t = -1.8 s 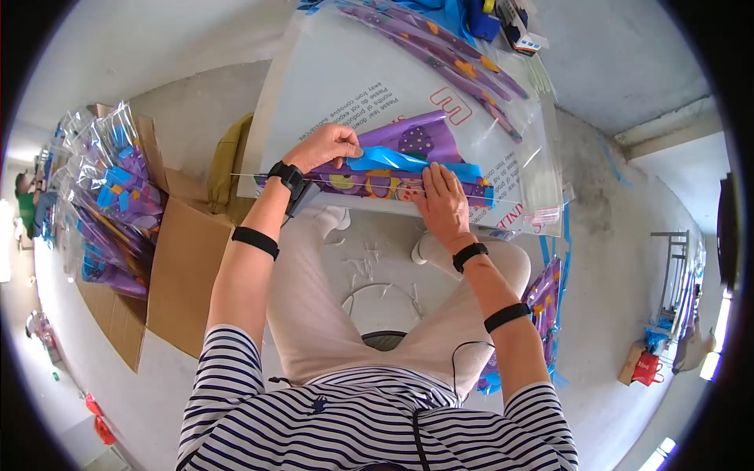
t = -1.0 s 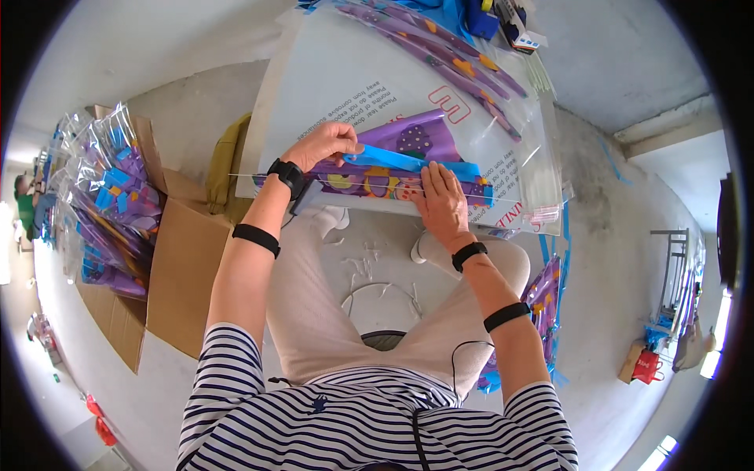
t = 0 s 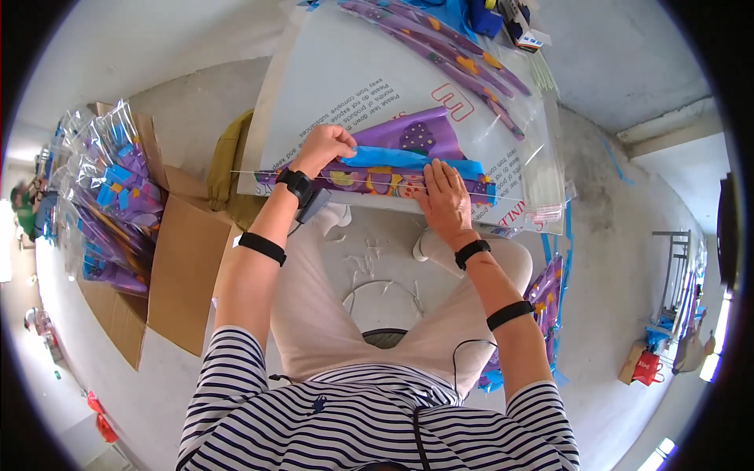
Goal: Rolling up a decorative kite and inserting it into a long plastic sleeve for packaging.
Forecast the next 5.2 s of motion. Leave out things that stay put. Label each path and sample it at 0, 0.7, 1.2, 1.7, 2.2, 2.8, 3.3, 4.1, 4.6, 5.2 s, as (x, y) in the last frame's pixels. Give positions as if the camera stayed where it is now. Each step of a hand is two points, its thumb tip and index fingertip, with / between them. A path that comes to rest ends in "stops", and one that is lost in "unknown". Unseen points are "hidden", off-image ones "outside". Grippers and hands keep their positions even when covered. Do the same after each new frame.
left hand: (353, 152)/(353, 148) (359, 151)/(355, 152) (355, 151)/(349, 153) (350, 159)/(344, 155) (354, 180)/(352, 172) (357, 181)/(350, 171) (355, 170)/(350, 168) (355, 164)/(350, 164) (354, 162)/(348, 161) (355, 151)/(349, 150)

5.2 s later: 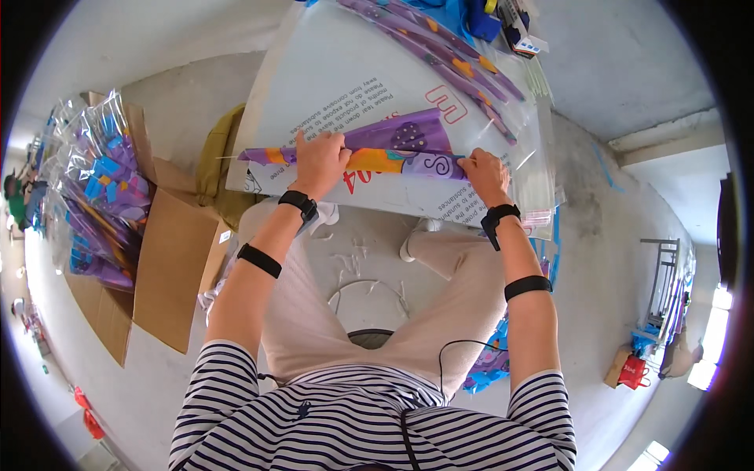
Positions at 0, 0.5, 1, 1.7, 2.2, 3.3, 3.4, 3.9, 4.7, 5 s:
left hand: (346, 149)/(340, 149) (349, 152)/(350, 147) (358, 176)/(353, 164) (356, 170)/(349, 165) (350, 154)/(345, 147) (318, 144)/(304, 143) (315, 133)/(305, 129) (407, 140)/(406, 138) (399, 174)/(408, 156) (352, 179)/(348, 137)
right hand: (461, 160)/(472, 164) (459, 160)/(471, 163) (492, 165)/(503, 166) (438, 171)/(433, 164) (437, 159)/(440, 152) (399, 184)/(403, 152) (396, 183)/(400, 151) (393, 182)/(398, 156) (396, 187)/(418, 153) (395, 192)/(411, 155)

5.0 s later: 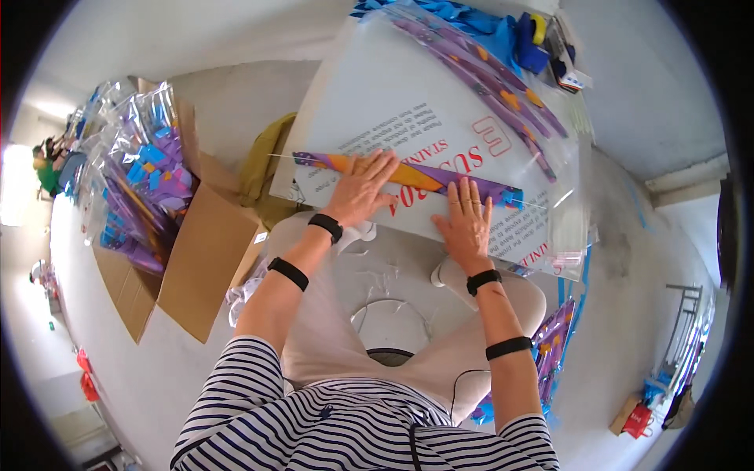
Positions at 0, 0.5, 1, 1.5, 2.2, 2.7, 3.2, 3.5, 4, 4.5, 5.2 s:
purple patterned kite: (406, 175) (406, 174) (406, 172) (409, 171) (409, 173) (501, 113) (670, 269) (579, 297) (548, 302) (494, 331) (480, 371)
long clear plastic sleeve: hidden hidden hidden hidden hidden hidden hidden (544, 184) (471, 164) (432, 177) (424, 185)
left hand: (396, 201)/(396, 159) (357, 180)/(350, 144) (363, 208)/(355, 172) (421, 195)/(428, 172) (450, 181)/(451, 168) (502, 118)/(487, 103) (719, 218)/(712, 192) (551, 244)/(543, 230) (464, 211)/(466, 212) (432, 231)/(432, 239) (429, 257)/(431, 239)
right hand: (435, 218)/(456, 184) (433, 215)/(449, 183) (436, 215)/(452, 182) (433, 214)/(450, 181) (442, 219)/(461, 192) (474, 224)/(507, 194) (679, 236)/(670, 234) (576, 301)/(572, 309) (549, 309)/(545, 316) (492, 335)/(496, 342) (480, 378)/(483, 383)

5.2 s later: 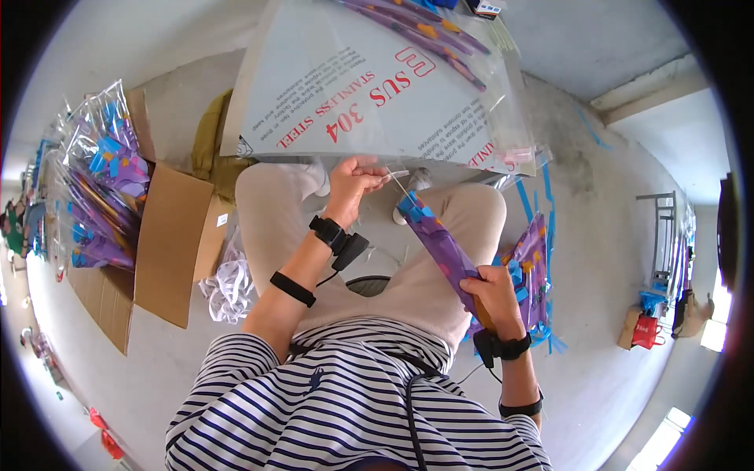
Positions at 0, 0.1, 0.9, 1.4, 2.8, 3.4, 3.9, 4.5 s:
purple patterned kite: (462, 277) (458, 275) (440, 258) (433, 242) (416, 235) (397, 185) (364, 150) (337, 105)
long clear plastic sleeve: (357, 112) (357, 113) (362, 105) (382, 121) (381, 139) (356, 126) (348, 123) (339, 108)
left hand: (378, 177)/(376, 162) (379, 178)/(377, 160) (386, 185)/(385, 153) (396, 205)/(403, 174) (408, 185)/(415, 184) (389, 163)/(397, 164) (369, 146)/(378, 149) (375, 157)/(383, 160)
right hand: (464, 284)/(469, 290) (459, 279)/(460, 286) (440, 254)/(435, 258) (430, 235)/(427, 237) (409, 221)/(417, 210) (441, 267)/(436, 275) (408, 240)/(405, 249) (406, 214)/(402, 220)

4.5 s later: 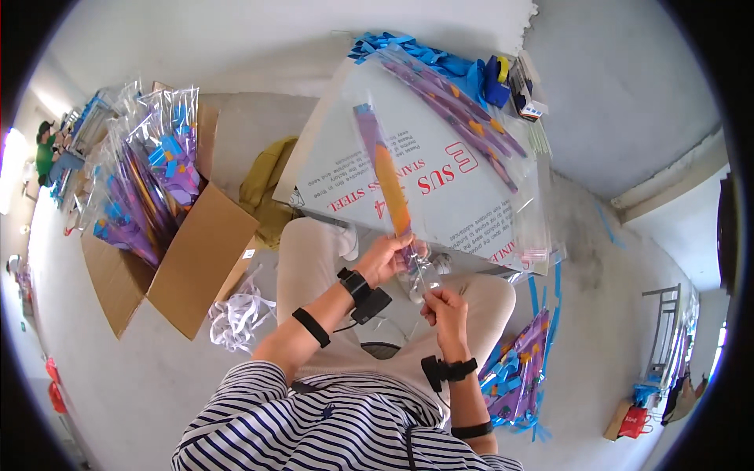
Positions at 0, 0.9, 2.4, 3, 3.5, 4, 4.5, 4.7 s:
purple patterned kite: (389, 183) (353, 115) (369, 138) (370, 138) (368, 135) (363, 139) (358, 121) (355, 118)
long clear plastic sleeve: (390, 186) (359, 124) (373, 146) (374, 146) (372, 143) (366, 147) (362, 129) (359, 126)
left hand: (411, 237)/(417, 241) (395, 203)/(396, 189) (403, 219)/(398, 186) (404, 221)/(399, 185) (402, 219)/(397, 185) (390, 221)/(395, 215) (388, 216)/(388, 205) (380, 211)/(379, 207)
right hand: (427, 293)/(423, 297) (426, 214)/(426, 198) (415, 234)/(410, 230) (411, 241)/(408, 240) (425, 278)/(423, 275) (435, 265)/(435, 263) (430, 258)/(428, 253) (419, 251)/(416, 246)

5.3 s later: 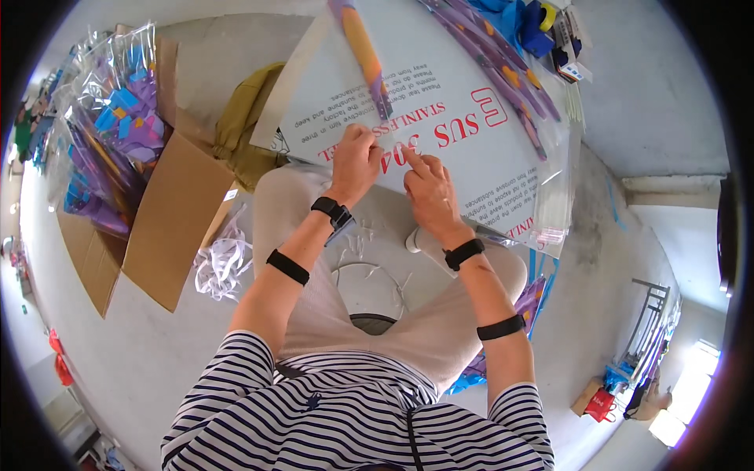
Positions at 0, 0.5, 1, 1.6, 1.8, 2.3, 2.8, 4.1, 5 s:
purple patterned kite: (362, 48) (360, 46) (364, 49) (355, 55) (356, 54) (357, 81) (378, 174) (104, 187) (91, 197)
long clear plastic sleeve: (365, 57) (364, 55) (367, 56) (357, 60) (358, 60) (360, 89) (378, 174) (104, 187) (91, 197)
left hand: (377, 147)/(372, 148) (376, 148)/(374, 146) (386, 171)/(395, 147) (381, 206)/(385, 165) (377, 197)/(377, 167) (375, 193)/(370, 204) (356, 155)/(367, 160) (103, 199)/(100, 206) (88, 190)/(83, 193)
right hand: (413, 189)/(412, 185) (408, 187)/(398, 175) (405, 191)/(399, 181) (420, 199)/(412, 190) (415, 203)/(410, 196) (416, 231)/(414, 226) (428, 339)/(429, 337) (449, 268)/(448, 269) (524, 268)/(523, 266)

